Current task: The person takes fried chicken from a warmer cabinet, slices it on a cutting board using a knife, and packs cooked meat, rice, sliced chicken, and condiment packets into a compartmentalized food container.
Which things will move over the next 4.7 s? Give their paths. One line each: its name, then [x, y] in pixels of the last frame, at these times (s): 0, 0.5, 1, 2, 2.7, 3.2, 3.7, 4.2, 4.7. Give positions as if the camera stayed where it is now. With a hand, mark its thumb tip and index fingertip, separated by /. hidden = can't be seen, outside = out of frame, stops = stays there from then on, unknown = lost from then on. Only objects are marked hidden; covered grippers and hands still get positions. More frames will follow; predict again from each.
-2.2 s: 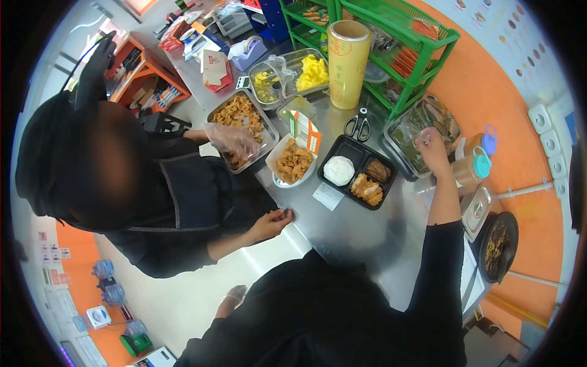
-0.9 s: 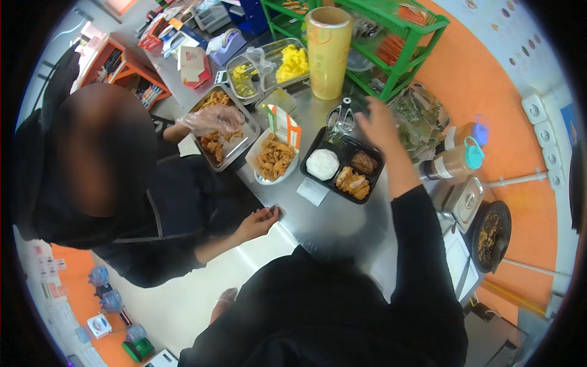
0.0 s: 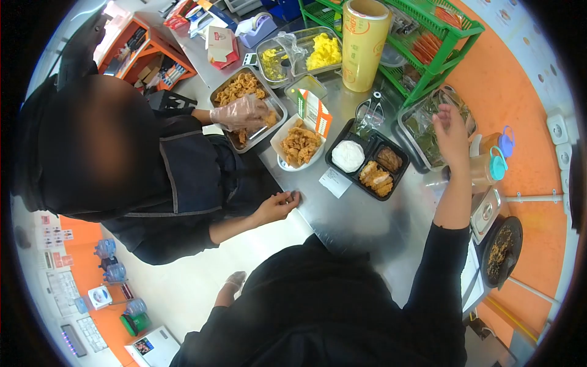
clear packet of brown sauce: hidden hidden hidden outside [341, 51] [361, 123] [358, 126] hidden hidden
clear plastic glove: [236, 280] [239, 282] [237, 281] hidden hidden hidden [235, 260] [210, 203] [206, 194]
left hand: [244, 273]/[244, 275] [248, 276]/[248, 277] [246, 274]/[247, 274] [228, 152]/[238, 144] [245, 276]/[248, 271] [243, 271]/[246, 267] [241, 257]/[243, 254] [216, 194]/[219, 197] [195, 203]/[197, 208]
right hand: [435, 115]/[441, 106] [432, 116]/[436, 107] [430, 114]/[437, 98] outside outside/[355, 6] [375, 100]/[367, 116] [351, 120]/[353, 121] [303, 2]/[308, 0] [343, 0]/outside

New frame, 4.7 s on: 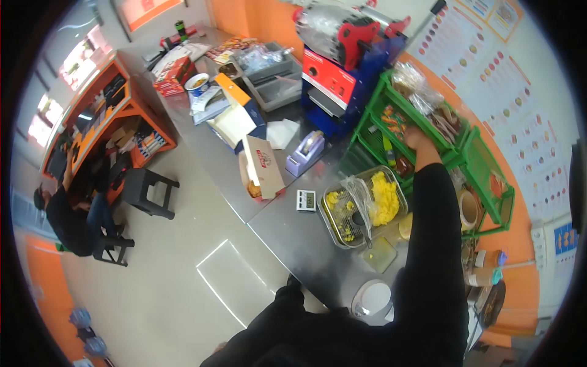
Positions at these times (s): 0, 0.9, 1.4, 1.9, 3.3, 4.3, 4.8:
orange and green sauce sachet: [405, 132] [415, 282] stops
clear plastic glove: [242, 325] [234, 312] [241, 342] [429, 335] [419, 365] outside outside
left hand: [230, 333]/[230, 335] [244, 307]/[241, 309] [252, 339]/[251, 334] [444, 330]/[444, 314] [428, 359]/[435, 349] outside outside
right hand: [402, 131]/[405, 128] [419, 283]/[419, 280] [438, 298]/[441, 293] outside/[434, 354] outside unknown

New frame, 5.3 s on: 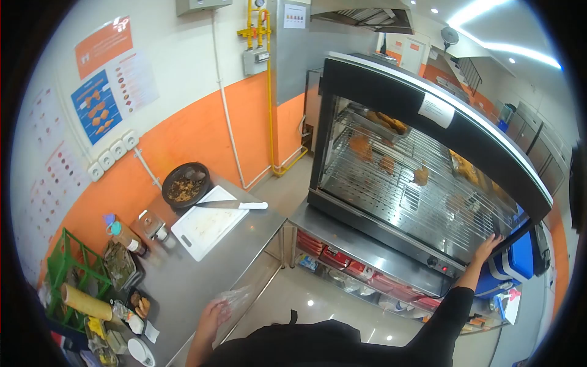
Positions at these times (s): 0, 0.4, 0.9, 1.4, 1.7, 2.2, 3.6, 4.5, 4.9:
clear plastic glove: [232, 302] [227, 310] [217, 318] [142, 328] [92, 320] [83, 310] hidden hidden hidden
orange and blue cardboard meal box: hidden hidden hidden hidden hidden hidden [184, 283] [156, 289] [153, 293]
left hand: [218, 303]/[223, 299] [209, 313]/[214, 308] [183, 337]/[193, 327] outside outside outside [174, 310]/[168, 304] [139, 311]/[127, 301] [107, 358]/[100, 352]
right hand: [494, 232]/[501, 231] [493, 225]/[501, 225] [209, 324]/[204, 317] [120, 330]/[120, 329] [81, 326]/[82, 328] [75, 319]/[76, 312] [201, 273]/[200, 258] [211, 151]/[220, 138] [102, 350]/[96, 346]

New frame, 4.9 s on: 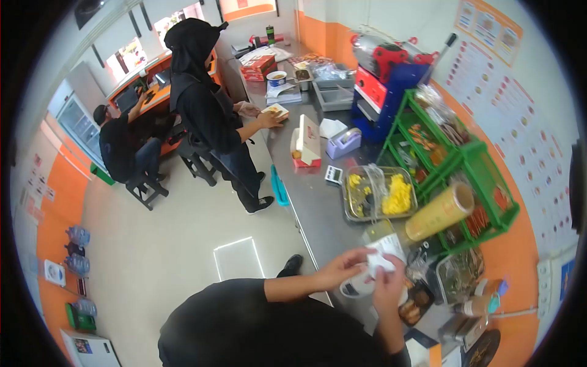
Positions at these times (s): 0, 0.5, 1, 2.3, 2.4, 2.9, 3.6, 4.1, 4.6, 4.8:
black compartment food tray: [413, 301] [413, 301] [413, 301] [413, 301] [413, 301] [413, 301] [413, 301] [409, 297] [410, 300] [390, 328]
white paper order slip: [385, 254] [278, 157] [282, 160] stops
left hand: [364, 266]/[374, 250] [270, 160]/[271, 152] [277, 161]/[274, 153] [226, 266]/[224, 265] [229, 263]/[227, 262] [245, 250]/[247, 250] [373, 282]/[378, 280] [400, 274]/[394, 270] [402, 274]/[397, 272] [385, 304]/[382, 300]
right hand: [379, 265]/[385, 253] [285, 165]/[284, 150] [290, 161]/[293, 159] [363, 272]/[343, 278] [359, 318]/[338, 318] [310, 363]/[304, 353] [388, 323]/[387, 331] [427, 313]/[430, 313] [425, 324]/[426, 323] [403, 350]/[401, 349]

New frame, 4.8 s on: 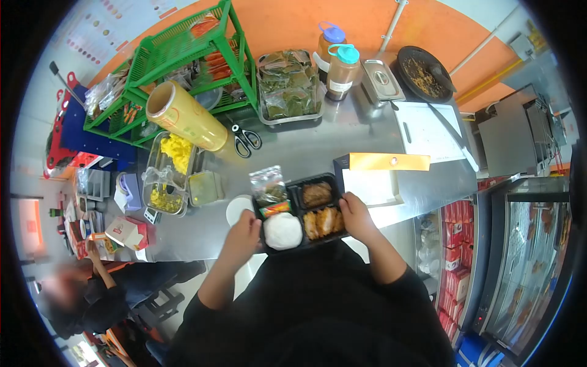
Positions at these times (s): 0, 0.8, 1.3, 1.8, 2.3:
black compartment food tray: [300, 213] [379, 184] [362, 180] [349, 173] [339, 170]
orange and blue cardboard meal box: [376, 178] [376, 178] [343, 152] [331, 141] [333, 130]
left hand: [259, 220]/[255, 221] [350, 184]/[346, 183] [327, 183]/[326, 177] [304, 177]/[296, 163] [304, 188]/[304, 175]
right hand: [341, 198]/[342, 197] [409, 177]/[406, 178] [397, 170]/[394, 173] [383, 162]/[381, 162] [373, 156]/[372, 158]

